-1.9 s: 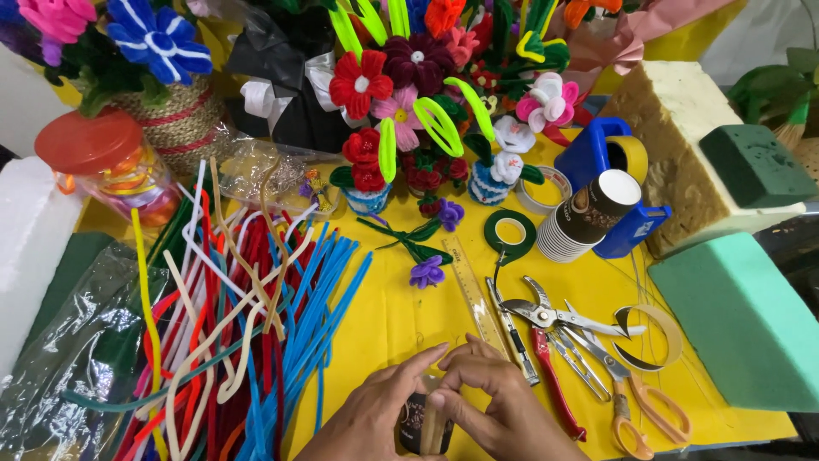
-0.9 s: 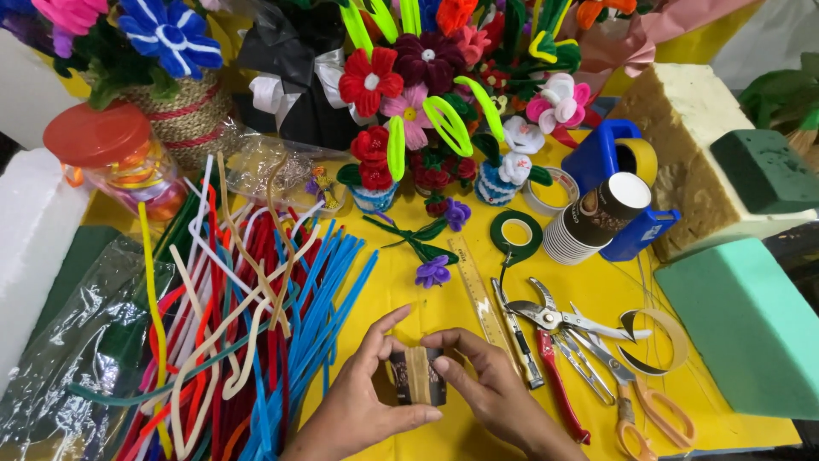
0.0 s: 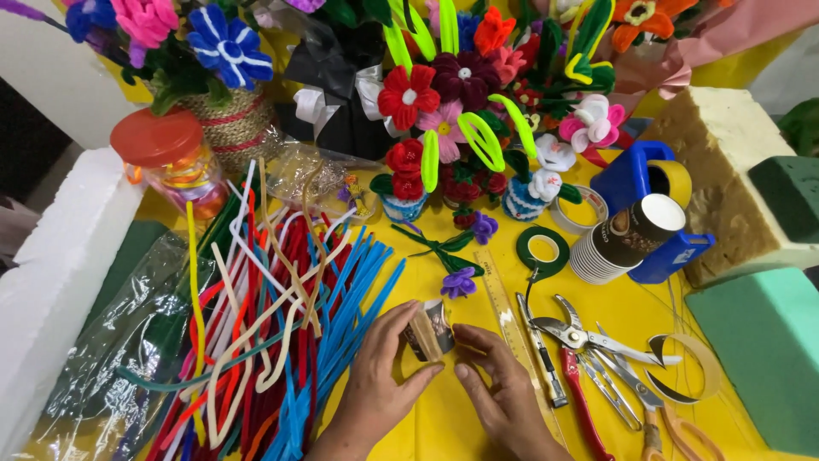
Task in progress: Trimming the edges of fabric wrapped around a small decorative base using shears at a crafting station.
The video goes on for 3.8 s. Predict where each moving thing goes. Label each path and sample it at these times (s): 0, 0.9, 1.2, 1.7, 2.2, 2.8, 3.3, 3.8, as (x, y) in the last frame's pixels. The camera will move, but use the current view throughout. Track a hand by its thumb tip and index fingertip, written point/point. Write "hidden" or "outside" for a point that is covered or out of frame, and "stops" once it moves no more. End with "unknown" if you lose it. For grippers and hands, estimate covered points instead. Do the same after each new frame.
small dark paper cup with tape strips: (430, 330) (435, 347) (436, 348) (433, 353) (429, 351) (453, 404) (358, 427) (379, 410)
cream pipe cleaner: (248, 336) (248, 336) (248, 336) (248, 336) (248, 336) (248, 336) (248, 336) (257, 316)
left hand: (438, 365)/(419, 305) (436, 376)/(421, 308) (440, 378)/(423, 308) (443, 378)/(422, 310) (442, 375)/(417, 299) (357, 402)/(361, 315) (232, 322)/(204, 294) (259, 328)/(263, 321)
right hand: (457, 369)/(457, 331) (450, 377)/(459, 348) (451, 378)/(459, 349) (452, 383)/(456, 355) (454, 373)/(452, 354) (479, 359)/(467, 345) (391, 437)/(387, 394) (401, 386)/(387, 381)

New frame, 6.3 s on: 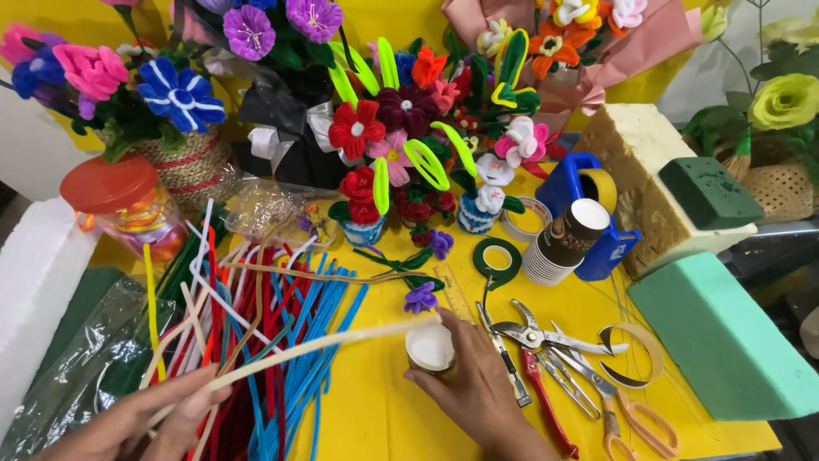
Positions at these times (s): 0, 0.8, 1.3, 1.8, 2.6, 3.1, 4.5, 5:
cream pipe cleaner: (288, 353) (525, 397) (458, 428) (501, 402) (412, 401) (405, 410) (398, 390) (398, 393)
left hand: (204, 396)/(220, 366) (441, 431)/(451, 424) (361, 386)/(381, 381) (418, 410)/(412, 376) (407, 406)/(367, 356) (396, 394)/(404, 385) (369, 368)/(380, 365) (372, 377)/(382, 372)
right hand: (407, 375)/(437, 311) (501, 406)/(494, 399) (491, 429)/(478, 418) (466, 437)/(474, 395) (442, 441)/(436, 429) unknown

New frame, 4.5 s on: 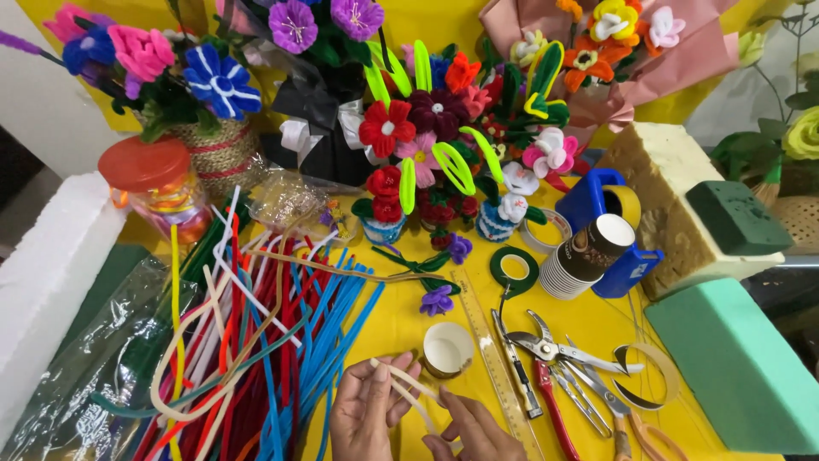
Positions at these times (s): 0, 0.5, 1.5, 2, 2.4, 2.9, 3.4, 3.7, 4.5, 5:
cream pipe cleaner: (412, 389) (415, 391) (410, 394) (405, 400) (407, 412) (405, 401) (405, 398) (406, 400) (443, 434) (420, 399)
left hand: (382, 366)/(392, 364) (385, 375)/(394, 371) (366, 372)/(376, 371) (356, 367)/(368, 364) (355, 370)/(365, 366) (358, 373)/(370, 367) (361, 374)/(370, 373) (366, 379)/(374, 379) (425, 436)/(428, 389) (413, 403)/(425, 408)
right hand: (425, 428)/(438, 389) (439, 429)/(448, 395) (448, 421)/(459, 399) (422, 445)/(451, 403) (433, 457)/(443, 409) (421, 436)/(441, 410) (438, 425)/(447, 411) (444, 421)/(453, 412) (467, 446)/(463, 431) (527, 419)/(575, 344)

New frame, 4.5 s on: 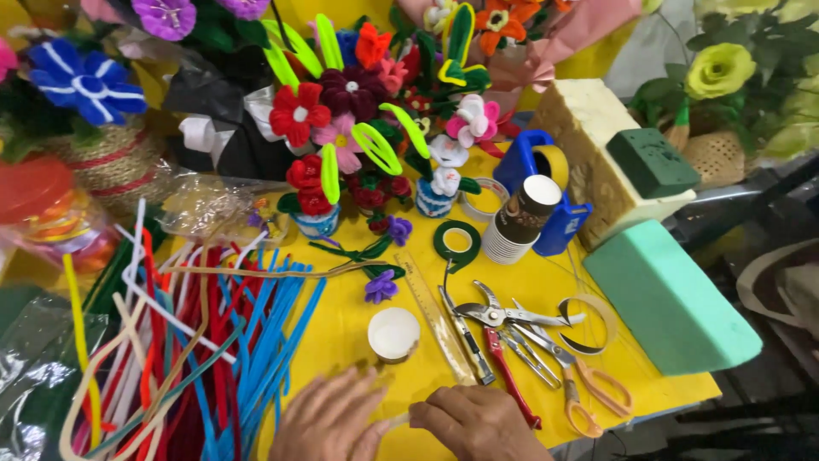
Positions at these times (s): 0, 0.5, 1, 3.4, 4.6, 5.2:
cream pipe cleaner: (394, 421) (376, 388) (368, 387) (373, 367) (335, 339) (336, 274)
red-handled pruning shears: (494, 319) (494, 319) (512, 307) hidden (409, 300) (409, 300)
thin strip of tape backing: (445, 280) (445, 280) (445, 280) (445, 280) (451, 276) (563, 265)
left hand: (382, 424)/(381, 377) (368, 393)/(383, 395) (355, 387)/(373, 399) (358, 371)/(364, 371) (360, 337)/(359, 352) (342, 278)/(343, 303)
right hand: (417, 429)/(415, 413) (483, 386)/(521, 306) (540, 347)/(532, 289) unknown

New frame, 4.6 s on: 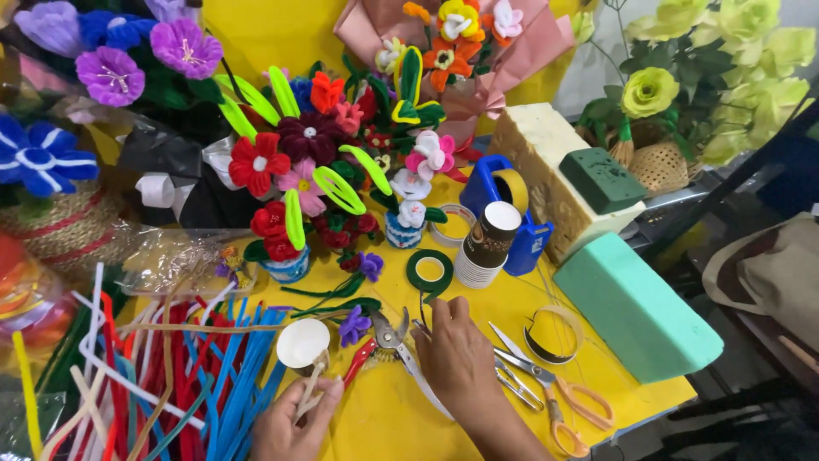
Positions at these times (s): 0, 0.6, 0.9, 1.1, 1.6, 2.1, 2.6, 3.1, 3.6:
cream pipe cleaner: (311, 387) (303, 321) (330, 331) (334, 335) (331, 340) (346, 343) (344, 349) (368, 350) (374, 349)
thin strip of tape backing: (422, 309) (528, 286) (504, 287) stops
left hand: (337, 381)/(337, 396) (310, 324)/(314, 350) (320, 318)/(347, 299) (332, 320)/(349, 303) (343, 337)/(337, 311) (345, 342)/(348, 318) (346, 345)/(344, 339) (355, 355)/(355, 352) (332, 344)/(348, 346)
right hand: (414, 331)/(428, 317) (531, 309)/(532, 302) (527, 310)/(569, 277) (433, 340)/(440, 309) (342, 361)/(346, 353) (370, 360)/(372, 351) (391, 359)/(382, 346) (394, 343)/(386, 338) (386, 336)/(385, 332)

